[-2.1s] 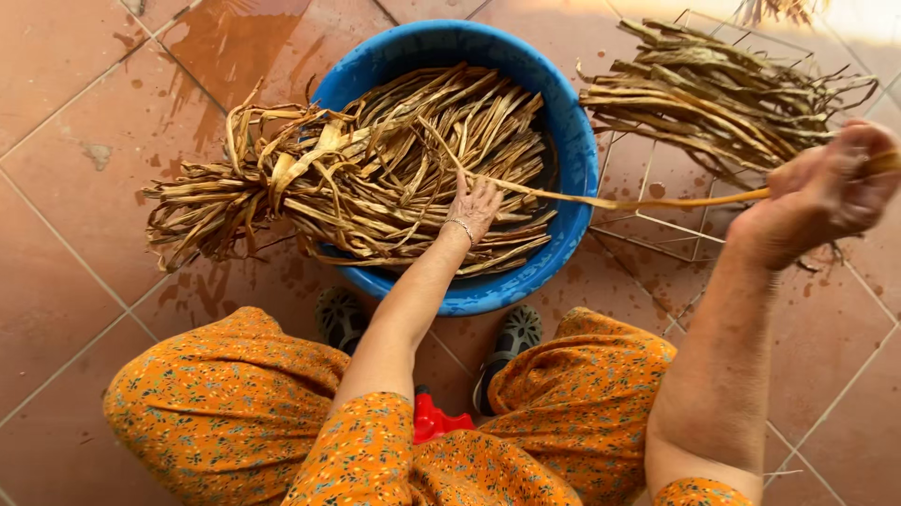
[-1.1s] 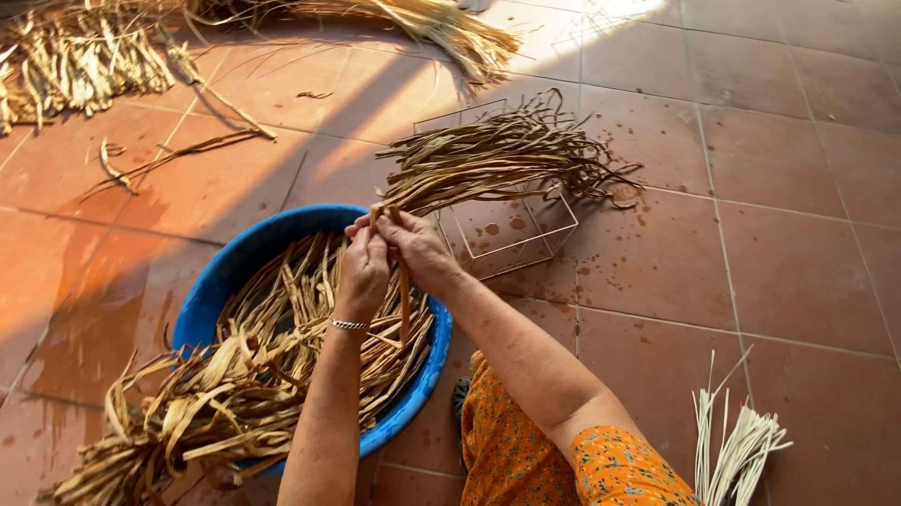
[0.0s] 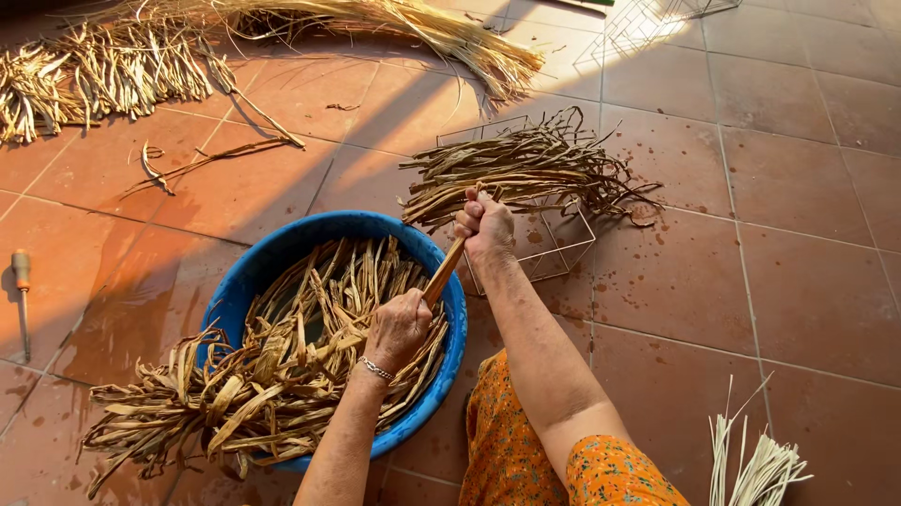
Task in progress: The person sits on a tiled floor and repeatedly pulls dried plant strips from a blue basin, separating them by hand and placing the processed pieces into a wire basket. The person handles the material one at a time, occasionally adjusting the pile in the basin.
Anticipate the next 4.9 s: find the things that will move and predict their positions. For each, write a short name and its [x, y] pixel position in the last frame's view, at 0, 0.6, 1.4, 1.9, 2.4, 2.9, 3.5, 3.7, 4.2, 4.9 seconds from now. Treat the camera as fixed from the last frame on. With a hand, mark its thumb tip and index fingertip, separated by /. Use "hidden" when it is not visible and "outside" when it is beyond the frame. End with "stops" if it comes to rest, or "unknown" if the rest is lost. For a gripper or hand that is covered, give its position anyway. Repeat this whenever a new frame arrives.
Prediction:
bunch of long dried plant strips: [445, 270] [475, 273] [516, 265] [505, 272] [503, 267] [491, 254] [475, 235] [476, 244] [418, 252] [443, 231]
large tied bundle of dried plant strips: [275, 372] [275, 372] [341, 327] [328, 340] [302, 326] [300, 315] [289, 312] stops
left hand: [416, 295]/[416, 309] [430, 298]/[429, 307] [412, 326]/[408, 331] [349, 350]/[347, 350] [327, 341]/[329, 342] [313, 314]/[312, 305] [406, 328]/[410, 322] [398, 299]/[397, 301] [404, 229]/[409, 228] [429, 239]/[428, 252]
right hand: [483, 185]/[472, 188] [522, 187]/[511, 191] [607, 185]/[601, 179] [643, 194]/[647, 186] [673, 193]/[671, 188] unknown

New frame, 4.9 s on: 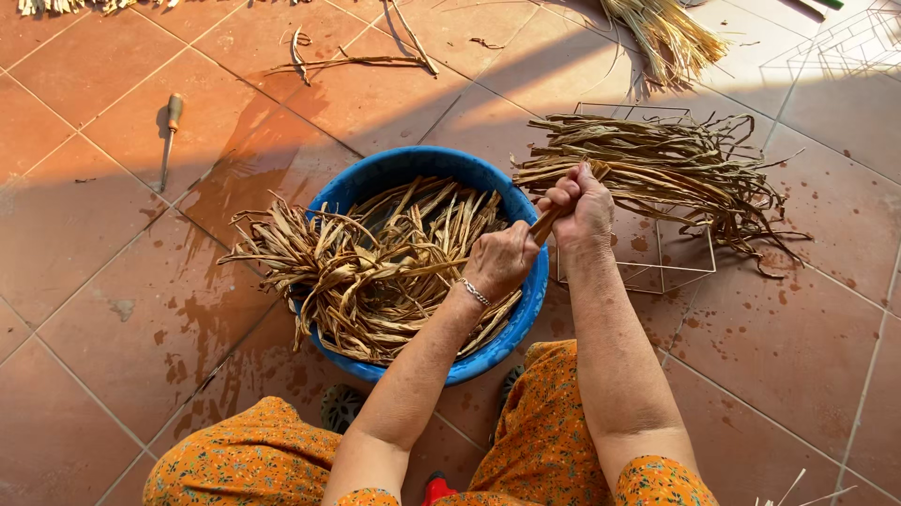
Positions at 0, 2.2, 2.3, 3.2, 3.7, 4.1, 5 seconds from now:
bunch of long dried plant strips: [543, 228] hidden hidden [482, 246] [490, 251] [517, 257] [590, 277]
left hand: [526, 232]/[520, 244] [448, 314]/[443, 319] [478, 315]/[478, 316] [435, 203]/[440, 202] [486, 196]/[483, 205] [515, 215]/[511, 215] [535, 298]/[528, 302]

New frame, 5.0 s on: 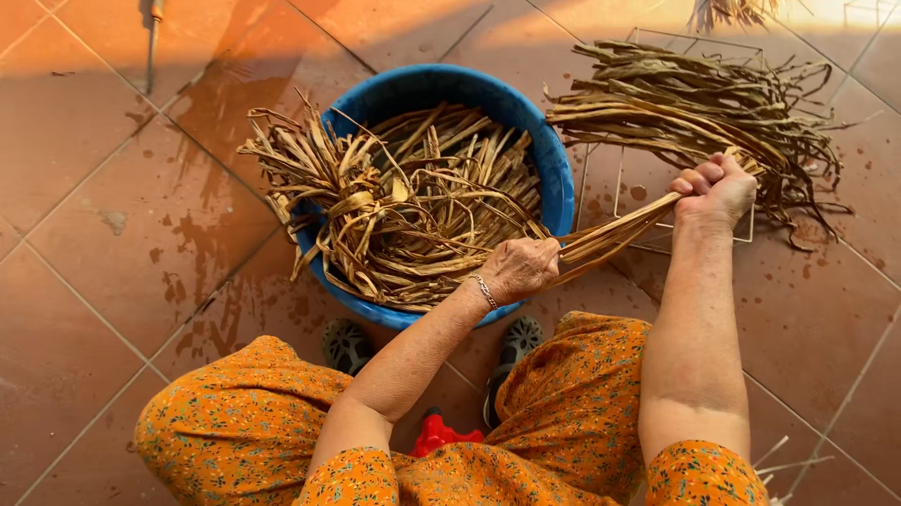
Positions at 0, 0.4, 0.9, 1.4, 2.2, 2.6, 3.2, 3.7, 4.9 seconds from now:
bunch of long dried plant strips: [612, 235] [639, 263] [647, 277] [630, 255] [593, 208] [547, 206] [528, 208] [564, 184] [641, 243]
left hand: [551, 254]/[543, 258] [525, 298]/[517, 302] [461, 295]/[457, 293] [413, 248]/[410, 250] [427, 259]/[423, 258] [478, 189]/[485, 188] [527, 138]/[517, 139] [568, 194]/[558, 199] [510, 294]/[503, 300]
right hand: [731, 156]/[723, 161] [820, 220]/[812, 224] [887, 261]/[870, 266] unknown

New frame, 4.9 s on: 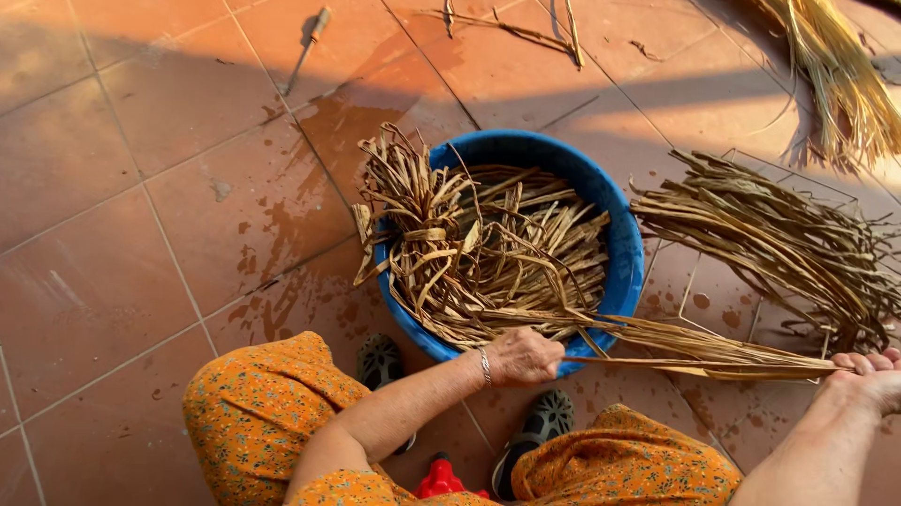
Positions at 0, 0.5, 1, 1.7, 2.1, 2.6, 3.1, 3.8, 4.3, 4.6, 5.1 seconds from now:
bunch of long dried plant strips: [697, 351] [694, 359] [692, 319] [673, 292] [626, 298] [619, 255] [597, 267] [623, 270] [643, 282] [648, 288] [665, 308]
large tied bundle of dried plant strips: [465, 250] [465, 250] [465, 250] [465, 250] [465, 250] [465, 250] [465, 250] [465, 250] [465, 250] [465, 250] [485, 247]
left hand: [552, 362]/[542, 365] [497, 338]/[484, 336] [474, 282]/[474, 284] [506, 314]/[510, 310] [518, 266]/[514, 275] [557, 220]/[563, 225] [611, 195]/[614, 216] [631, 244]/[625, 243] [618, 275]/[616, 277] [601, 290]/[600, 293] [551, 321]/[538, 330]

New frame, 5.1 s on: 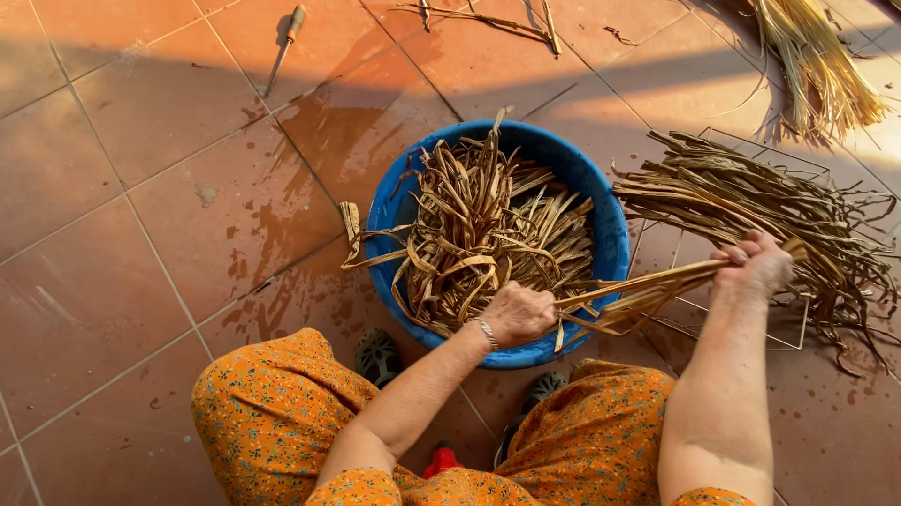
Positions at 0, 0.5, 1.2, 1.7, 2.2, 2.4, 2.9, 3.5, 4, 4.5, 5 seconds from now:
bunch of long dried plant strips: [655, 287] [653, 305] [700, 332] [671, 320] [587, 286] [535, 318] [534, 315] [563, 206] [539, 208] [517, 227] [519, 232]
large tied bundle of dried plant strips: [476, 239] [466, 240] [466, 245] [462, 241] [458, 242] [453, 244] [470, 238] stops
left hand: [545, 307]/[533, 317] [479, 292]/[471, 296] [523, 325]/[515, 326] [467, 284]/[466, 286] [460, 305]/[460, 305] [458, 298]/[456, 298] [470, 319]/[464, 317] [564, 205]/[566, 166] [542, 223]/[535, 225] [514, 154]/[519, 165] [520, 146]/[518, 152]
right hand: [765, 240]/[760, 239] [838, 291]/[826, 285] [888, 339]/[873, 335] [841, 321]/[822, 316] [584, 232]/[584, 232] [517, 298]/[513, 286] [525, 306]/[514, 299] [578, 149]/[565, 157] [573, 166]/[594, 129] [545, 178]/[550, 149] [512, 208]/[501, 218]

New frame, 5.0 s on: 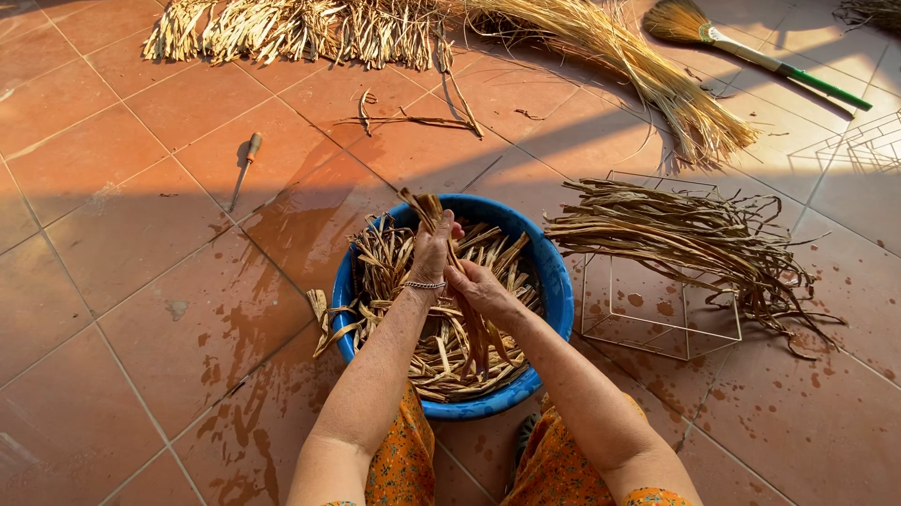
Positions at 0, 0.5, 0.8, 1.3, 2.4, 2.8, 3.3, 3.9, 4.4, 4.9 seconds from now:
bunch of long dried plant strips: [462, 288] [523, 243] [522, 247] [523, 251] [629, 301] [648, 320] [654, 333] [626, 322] [630, 296] [627, 271]
left hand: [445, 213]/[448, 218] [502, 258]/[505, 250] [506, 260]/[509, 252] [501, 247]/[505, 253] [518, 326]/[517, 338] [495, 341]/[488, 349] [454, 346]/[449, 356] [418, 313]/[407, 326] [479, 359]/[479, 363] [501, 372]/[498, 367]
right hand: [449, 267]/[444, 278] [520, 218]/[522, 214] [503, 235]/[511, 231] [509, 227]/[507, 231] [699, 257]/[701, 260] [737, 285]/[741, 287] [776, 315]/[781, 317] [807, 303]/[796, 305] [774, 255]/[762, 262] [688, 216]/[680, 219]

